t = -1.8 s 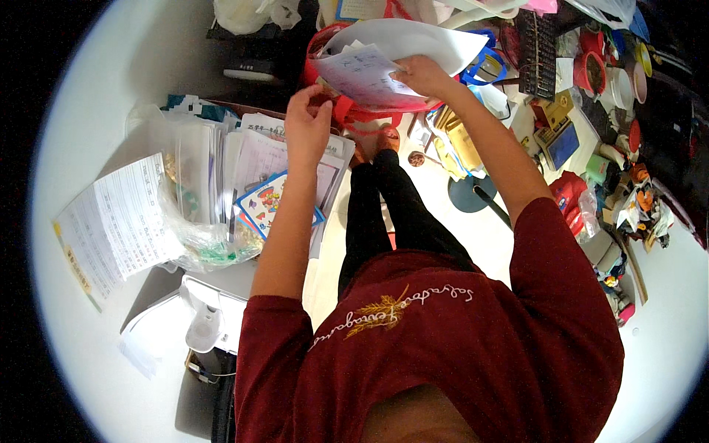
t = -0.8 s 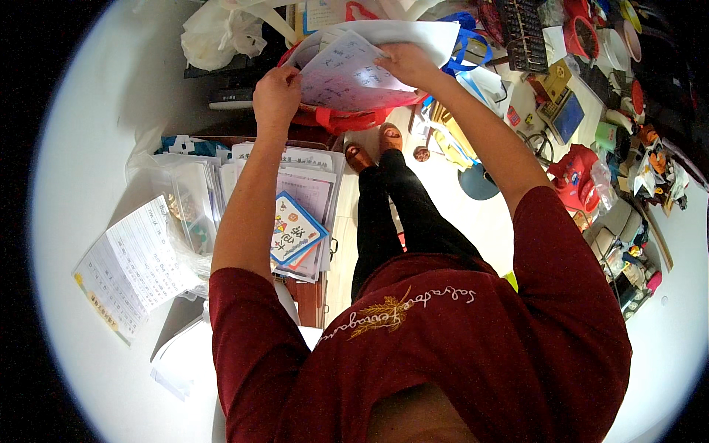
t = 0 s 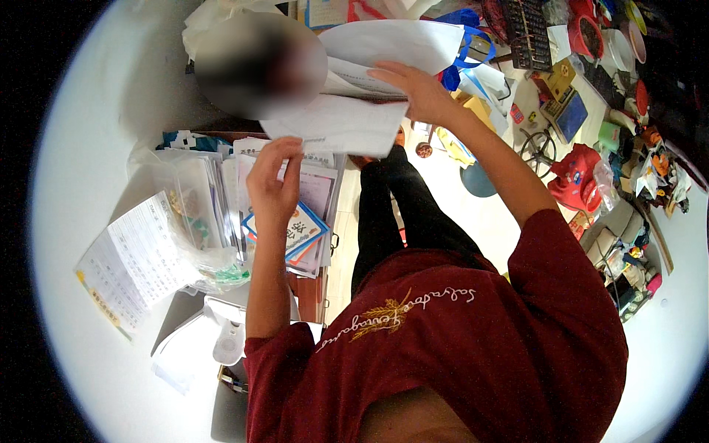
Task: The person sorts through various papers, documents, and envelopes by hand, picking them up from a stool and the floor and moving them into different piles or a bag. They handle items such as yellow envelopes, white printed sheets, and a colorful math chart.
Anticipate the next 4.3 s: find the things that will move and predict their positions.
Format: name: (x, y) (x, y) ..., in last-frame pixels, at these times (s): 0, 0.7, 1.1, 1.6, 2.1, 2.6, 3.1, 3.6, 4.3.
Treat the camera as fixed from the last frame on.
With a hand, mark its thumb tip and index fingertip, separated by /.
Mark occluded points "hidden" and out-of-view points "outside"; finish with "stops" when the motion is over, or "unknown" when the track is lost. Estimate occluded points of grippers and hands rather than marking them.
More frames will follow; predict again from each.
handwritten sheet with printed back: (332, 124) (246, 139) (264, 145) (296, 162) (311, 173) (314, 176) (319, 176) (365, 192) (375, 177)
left hand: (293, 153)/(294, 146) (186, 211)/(184, 210) (211, 214)/(210, 212) (242, 221)/(230, 211) (265, 229)/(240, 212) (269, 226)/(244, 210) (254, 223)/(265, 205) (294, 229)/(290, 231) (294, 215)/(293, 223)
right hand: (404, 103)/(373, 71) (392, 80)/(392, 73) (392, 84)/(393, 76) (369, 129)/(365, 107) (384, 136)/(383, 91) (385, 137)/(380, 93) (390, 132)/(385, 95) (433, 118)/(435, 116) (448, 118)/(455, 117)

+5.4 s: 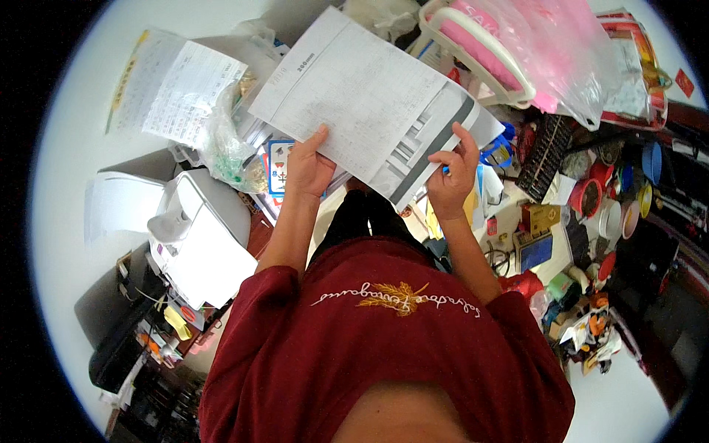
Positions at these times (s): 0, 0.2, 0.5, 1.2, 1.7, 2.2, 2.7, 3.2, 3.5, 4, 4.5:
handwritten sheet with printed back: (363, 106) (343, 108) (352, 134) (445, 127) (415, 121) (414, 147) (404, 125) (410, 143) (409, 149) (415, 156) hidden
large curved white sheet: (483, 124) (483, 124) (483, 124) (483, 124) (483, 124) (483, 124) (483, 124) (434, 104) (413, 116) (428, 133) (421, 145)
left hand: (323, 127)/(324, 111) (307, 129)/(308, 114) (325, 138)/(338, 134) (439, 155)/(438, 149) (396, 153)/(405, 139) (397, 146)/(403, 137) (395, 145)/(405, 128) (395, 149)/(404, 132) (393, 153)/(400, 136) (397, 146)/(415, 134) (390, 146)/(396, 145)
right hand: (437, 158)/(432, 156) (399, 161)/(401, 140) (413, 186)/(406, 163) (484, 174)/(479, 175) (448, 144)/(451, 155) (447, 164)/(449, 144) (432, 154)/(434, 147) (450, 142)/(451, 132) (430, 148)/(422, 140) (426, 153)/(422, 144) (418, 118)/(419, 103)

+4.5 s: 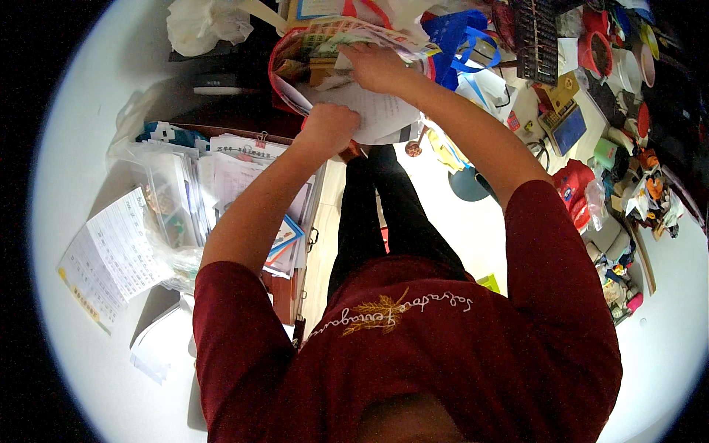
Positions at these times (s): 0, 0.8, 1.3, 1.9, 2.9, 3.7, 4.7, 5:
stack of yellow envelope-like booklets: (460, 147) (460, 147) (460, 147) (460, 147) (460, 147) (466, 118) (473, 124) (471, 154)
left hand: (340, 131)/(347, 123) (356, 135)/(359, 126) (344, 119)/(357, 102) (343, 121)/(342, 112) (430, 186)/(436, 169) (437, 110)/(431, 100) (440, 126)/(439, 107) (451, 146)/(444, 136)
right hand: (351, 73)/(342, 55) (367, 84)/(354, 58) (365, 95)/(360, 75) (356, 107)/(350, 96) (454, 169)/(457, 167) (466, 124)/(485, 123) (476, 137)/(474, 128) (488, 158)/(485, 149)

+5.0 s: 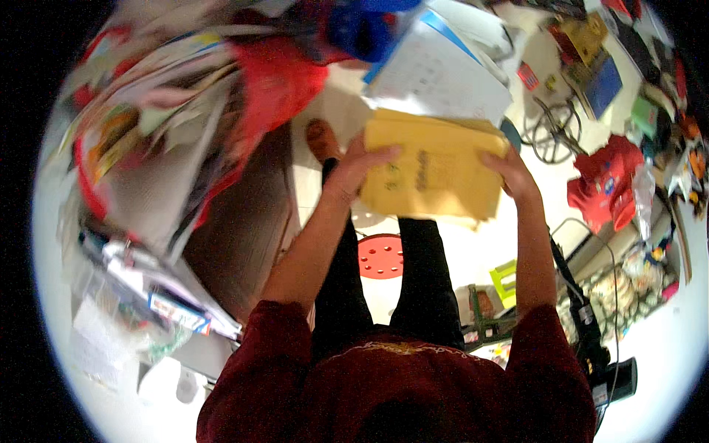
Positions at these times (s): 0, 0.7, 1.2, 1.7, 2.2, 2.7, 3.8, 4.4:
stack of yellow envelope-like booklets: (432, 168) (47, 229) (160, 157) (168, 140) stops
stack of white and blue reports: (438, 75) (438, 75) (438, 75) (438, 75) (435, 88) (428, 90) (463, 154) (184, 140)

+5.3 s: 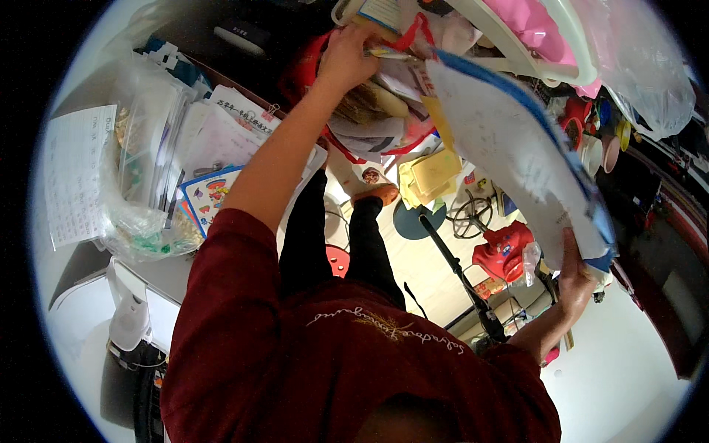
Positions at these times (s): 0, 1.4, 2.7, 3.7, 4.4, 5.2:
stack of white and blue reports: (521, 161) (479, 120) (451, 126) (468, 123) (489, 166) (398, 119)
colorful math chart: (388, 52) (358, 82) hidden (345, 98) (367, 114) (356, 115)
left hand: (371, 59)/(375, 37) (351, 104)/(350, 81) (360, 62)/(367, 65) (354, 78)/(365, 75) (335, 114)/(369, 70) (346, 109)/(352, 92)
right hand: (568, 233)/(576, 221) (520, 193)/(543, 180) (483, 205)/(491, 194) (492, 206)/(487, 207) (504, 256)/(513, 248) (471, 170)/(463, 137)

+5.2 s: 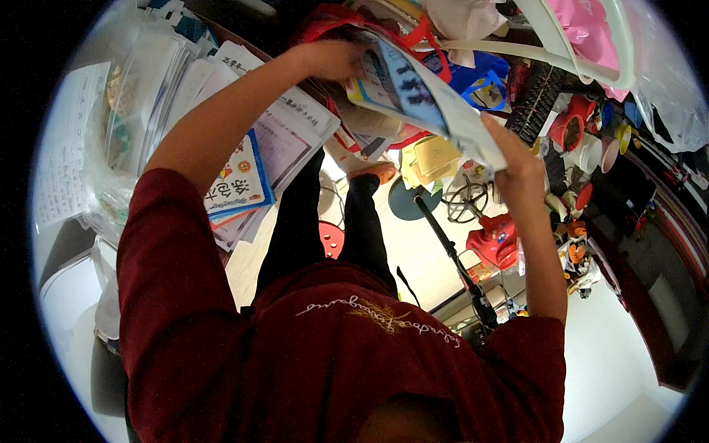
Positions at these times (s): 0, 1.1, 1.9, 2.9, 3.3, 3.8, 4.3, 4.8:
stack of white and blue reports: (421, 94) (395, 43) (386, 30) (434, 48) hidden hidden hidden hidden
colorful math chart: (371, 86) (390, 92) (397, 65) (408, 39) (419, 42) (423, 35) (416, 40) (416, 42)
left hand: (363, 79)/(369, 62) (332, 101)/(344, 97) (354, 38)/(369, 37) (393, 5)/(392, 5) (399, 8)/outside (410, 92)/(425, 78) (381, 108)/(390, 94) (375, 112)/(390, 96)
right hand: (492, 156)/(490, 120) (435, 36)/(427, 22) (424, 58)/(429, 41) (439, 69)/(443, 67) (454, 56)/(453, 53) (466, 53)/(467, 49) (465, 54)/(470, 53) (465, 62)/(466, 52)

